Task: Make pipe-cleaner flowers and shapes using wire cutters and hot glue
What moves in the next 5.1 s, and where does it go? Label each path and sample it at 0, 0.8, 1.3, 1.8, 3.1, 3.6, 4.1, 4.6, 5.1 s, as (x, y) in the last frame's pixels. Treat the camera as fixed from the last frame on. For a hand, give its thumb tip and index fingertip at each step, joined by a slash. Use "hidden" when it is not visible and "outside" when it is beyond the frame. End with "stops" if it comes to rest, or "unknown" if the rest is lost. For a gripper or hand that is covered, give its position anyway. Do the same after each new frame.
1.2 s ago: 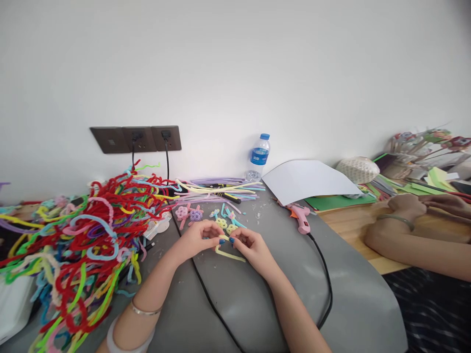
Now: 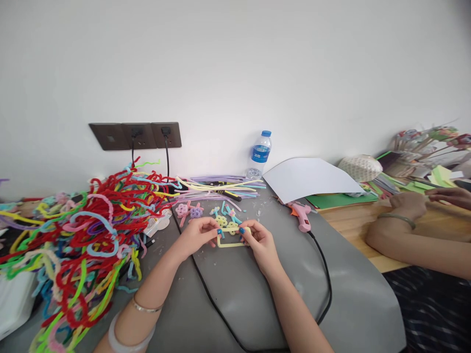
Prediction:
pale yellow bent pipe cleaner: (230, 244) (229, 236) (232, 256) (237, 244) (245, 250) stops
pink hot glue gun: (301, 213) (301, 213) (301, 213) (301, 213) (311, 229) (321, 251) (291, 271) (281, 270) (283, 271)
left hand: (225, 232)/(220, 233) (222, 232)/(220, 232) (225, 235)/(227, 236) (233, 249)/(233, 244) (228, 257)/(228, 259) (231, 255)/(229, 258) stops
right hand: (240, 227)/(239, 229) (235, 231)/(237, 233) (231, 242)/(234, 245) (244, 236)/(246, 233) (309, 236)/(319, 251) (315, 270)/(306, 272) (292, 291)/(289, 309) (282, 290)/(284, 310) (285, 292)/(290, 314)

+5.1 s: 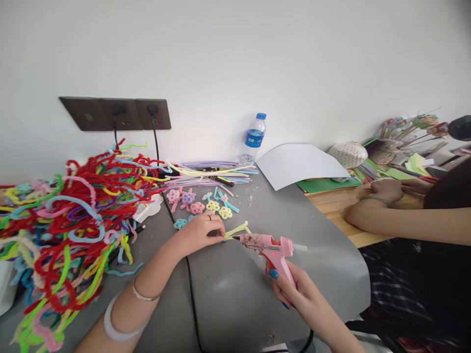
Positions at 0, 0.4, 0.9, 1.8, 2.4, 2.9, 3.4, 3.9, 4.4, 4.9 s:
pink hot glue gun: (272, 248) (274, 249) (279, 248) (294, 246) (296, 247) (295, 246) (296, 247) (317, 244) (293, 210) (285, 204)
right hand: (272, 268)/(276, 286) (274, 268)/(282, 289) (279, 267)/(276, 279) (301, 261)/(292, 277) (301, 262)/(296, 280) (299, 261)/(296, 280) (300, 264)/(298, 283) (324, 257)/(296, 261) (293, 211)/(287, 226) (280, 199)/(291, 220)

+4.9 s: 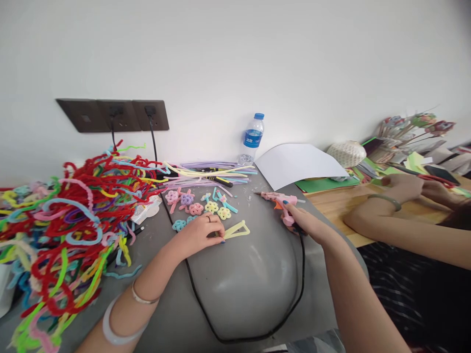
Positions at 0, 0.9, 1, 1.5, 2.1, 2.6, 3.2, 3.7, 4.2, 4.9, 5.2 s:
right hand: (279, 199)/(290, 220) (262, 225)/(256, 224) (254, 227)/(248, 228) (249, 231)/(249, 236) (243, 233)/(243, 239) (244, 237)/(242, 243) (243, 238)/(242, 245) (248, 230)/(246, 234) (254, 237)/(251, 240) (255, 241)/(251, 245) (255, 240)/(252, 246)

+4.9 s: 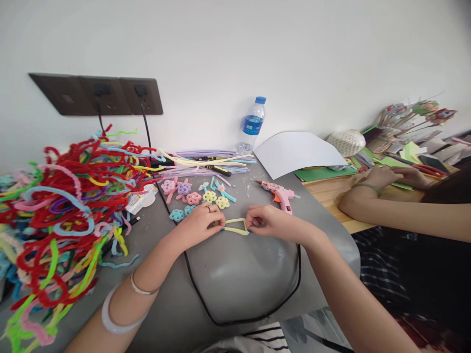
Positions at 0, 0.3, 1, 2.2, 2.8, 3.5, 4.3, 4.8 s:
pale yellow bent pipe cleaner: (236, 227) (236, 228) (235, 228) (233, 236) (240, 235) (237, 232) (234, 234) (240, 233)
left hand: (221, 225)/(223, 230) (221, 225)/(223, 229) (221, 226)/(222, 230) (230, 216)/(231, 220) (223, 222)/(224, 225) (221, 222)/(222, 227) (220, 224)/(220, 229) (220, 226)/(219, 232)
right hand: (253, 229)/(249, 233) (253, 228)/(250, 234) (251, 227)/(250, 234) (253, 224)/(256, 230) (258, 222)/(261, 227) (248, 223)/(246, 225) (244, 228)/(242, 232) (255, 221)/(252, 223)

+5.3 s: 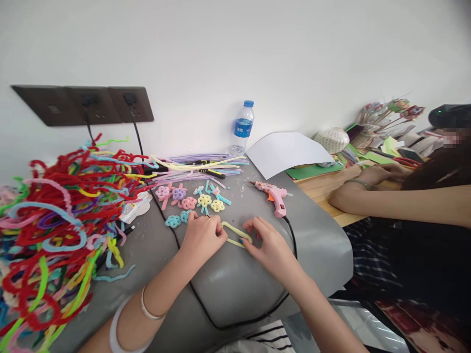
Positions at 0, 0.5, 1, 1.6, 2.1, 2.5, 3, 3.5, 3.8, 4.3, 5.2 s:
pale yellow bent pipe cleaner: (235, 234) (235, 225) (229, 217) (220, 240) (219, 239) (222, 237) (225, 226) (219, 213) stops
left hand: (216, 229)/(217, 235) (216, 225)/(215, 230) (203, 203)/(195, 212) (218, 224)/(226, 237) (219, 234)/(223, 240) (223, 233)/(222, 234) (224, 231)/(220, 233) (213, 216)/(216, 216) (211, 212)/(215, 211) (212, 210)/(215, 206) (210, 213)/(214, 214)
right hand: (248, 238)/(246, 234) (249, 221)/(246, 218) (239, 199)/(232, 199) (227, 214)/(218, 215) (229, 216)/(220, 214) (231, 219)/(223, 219) (238, 211)/(225, 211) (231, 212)/(227, 208) (229, 213)/(225, 210) (232, 212)/(229, 211) (232, 214)/(230, 214)

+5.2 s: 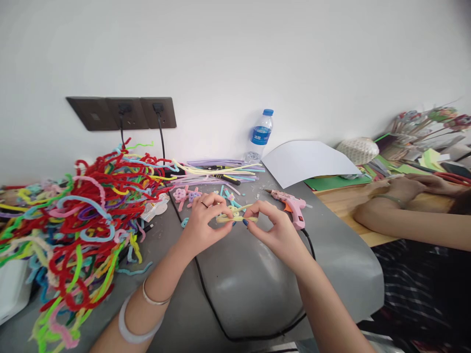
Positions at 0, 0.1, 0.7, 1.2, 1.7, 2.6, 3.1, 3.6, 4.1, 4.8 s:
pale yellow bent pipe cleaner: (236, 219) (236, 219) (245, 207) (241, 209) (239, 213) (240, 216) stops
left hand: (227, 218)/(230, 220) (226, 218)/(230, 218) (205, 196)/(209, 199) (224, 210)/(225, 205) (223, 211)/(226, 211) (224, 214)/(225, 216) stops
right hand: (250, 221)/(248, 221) (250, 220)/(247, 220) (256, 211)/(257, 214) (251, 213)/(252, 216) (251, 217)/(251, 218) (253, 220)/(252, 221) (251, 219)/(250, 220) stops

